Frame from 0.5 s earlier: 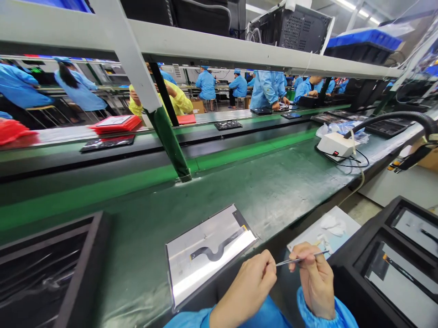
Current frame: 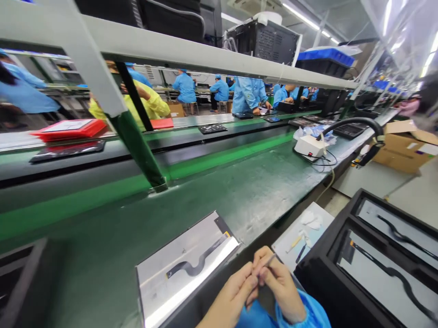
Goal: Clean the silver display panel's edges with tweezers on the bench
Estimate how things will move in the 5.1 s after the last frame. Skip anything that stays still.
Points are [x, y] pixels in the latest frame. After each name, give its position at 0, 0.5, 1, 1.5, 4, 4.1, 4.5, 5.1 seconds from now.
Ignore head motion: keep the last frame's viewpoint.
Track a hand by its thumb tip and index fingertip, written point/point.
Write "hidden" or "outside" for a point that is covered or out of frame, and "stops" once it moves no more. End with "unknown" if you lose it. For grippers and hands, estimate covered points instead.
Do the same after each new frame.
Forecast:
metal tweezers: [266, 264] [236, 266] [218, 261] [224, 265] hidden [218, 303] [232, 315] [240, 280]
left hand: [258, 272]/[259, 286] [242, 268]/[239, 268] [225, 264]/[224, 265] [226, 265]/[228, 267] unknown
right hand: [266, 270]/[254, 278] [294, 226]/[299, 225] [299, 226]/[305, 227] [250, 270]/[242, 269] [295, 223]/[301, 221] [290, 227]/[296, 226] [230, 303]/[222, 325] [235, 280]/[236, 286]

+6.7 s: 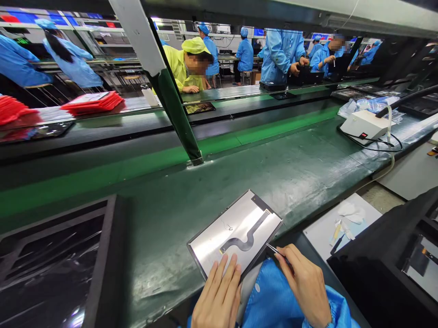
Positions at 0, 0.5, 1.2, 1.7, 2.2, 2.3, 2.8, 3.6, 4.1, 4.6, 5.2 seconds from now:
metal tweezers: [279, 255] [279, 254] [275, 267] [272, 268] [271, 267] [270, 267] [272, 265] [280, 263] [284, 264] stops
left hand: [233, 283]/[240, 268] [233, 283]/[240, 267] [237, 282]/[243, 267] [243, 280]/[252, 263] [243, 282]/[251, 263] [243, 280]/[251, 262] [244, 277]/[254, 261] [246, 276]/[257, 260] stops
right hand: [279, 254]/[275, 259] [279, 252]/[276, 260] [274, 265]/[268, 267] [273, 268]/[267, 272] [273, 266]/[268, 275] [274, 265]/[269, 276] [268, 258]/[270, 274] [277, 262]/[275, 268] [280, 263]/[277, 268] stops

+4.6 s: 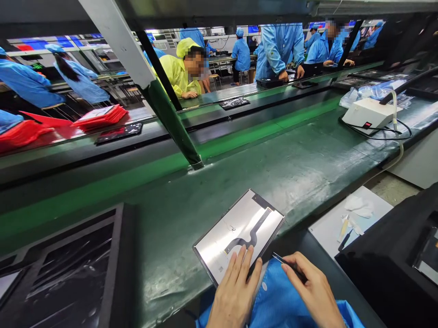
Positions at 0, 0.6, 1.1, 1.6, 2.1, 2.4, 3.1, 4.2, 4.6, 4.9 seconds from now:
metal tweezers: [288, 263] [289, 263] [289, 263] [288, 263] [287, 262] [287, 262] [286, 264] [272, 264] stops
right hand: [284, 262]/[282, 268] [285, 264]/[283, 269] [285, 263]/[283, 269] [285, 263]/[283, 269] [284, 264]/[281, 267] [284, 264]/[281, 267] [284, 267]/[280, 268] [275, 265]/[268, 266] [275, 265]/[270, 269] [274, 262]/[270, 271]

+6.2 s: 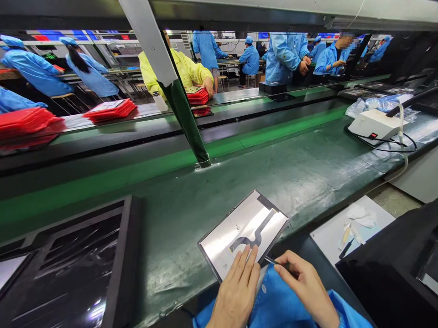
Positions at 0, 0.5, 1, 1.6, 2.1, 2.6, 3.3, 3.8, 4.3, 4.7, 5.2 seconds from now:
left hand: [248, 274]/[258, 264] [250, 274]/[258, 264] [250, 275]/[258, 264] [251, 273]/[266, 256] [247, 272]/[259, 253] [249, 272]/[259, 256] [249, 271]/[260, 256] [250, 273]/[265, 257] [249, 273]/[264, 253] [245, 272]/[258, 251] [246, 272]/[259, 254]
right hand: [274, 263]/[277, 272] [278, 264]/[273, 268] [280, 264]/[275, 272] [278, 265]/[275, 271] [277, 269]/[278, 281] [274, 261]/[278, 275] stops

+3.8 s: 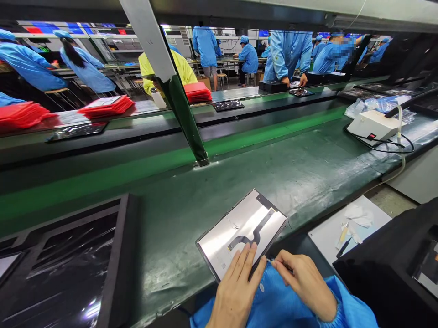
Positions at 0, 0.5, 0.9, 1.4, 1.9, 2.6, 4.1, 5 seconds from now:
left hand: [248, 273]/[264, 257] [247, 272]/[262, 252] [243, 272]/[257, 250] [244, 272]/[257, 253] [243, 271]/[258, 252] [244, 271]/[257, 253] [247, 272]/[261, 253] [245, 273]/[261, 255]
right hand: [272, 258]/[278, 275] [275, 261]/[280, 277] [272, 259]/[278, 274] [276, 263]/[278, 275] [275, 263]/[279, 274] [273, 258]/[278, 273] [274, 260]/[279, 274] [269, 255]/[279, 264]

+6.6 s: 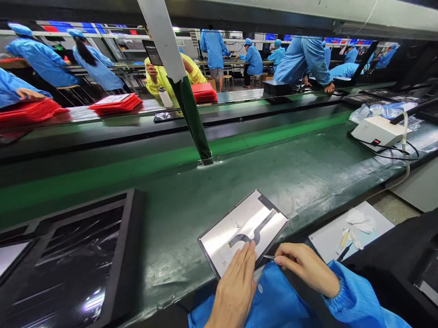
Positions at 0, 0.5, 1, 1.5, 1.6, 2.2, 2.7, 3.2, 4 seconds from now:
right hand: [273, 256]/[280, 268] [273, 256]/[282, 269] [273, 256]/[282, 271] [274, 257]/[282, 275] [273, 258]/[280, 274] stops

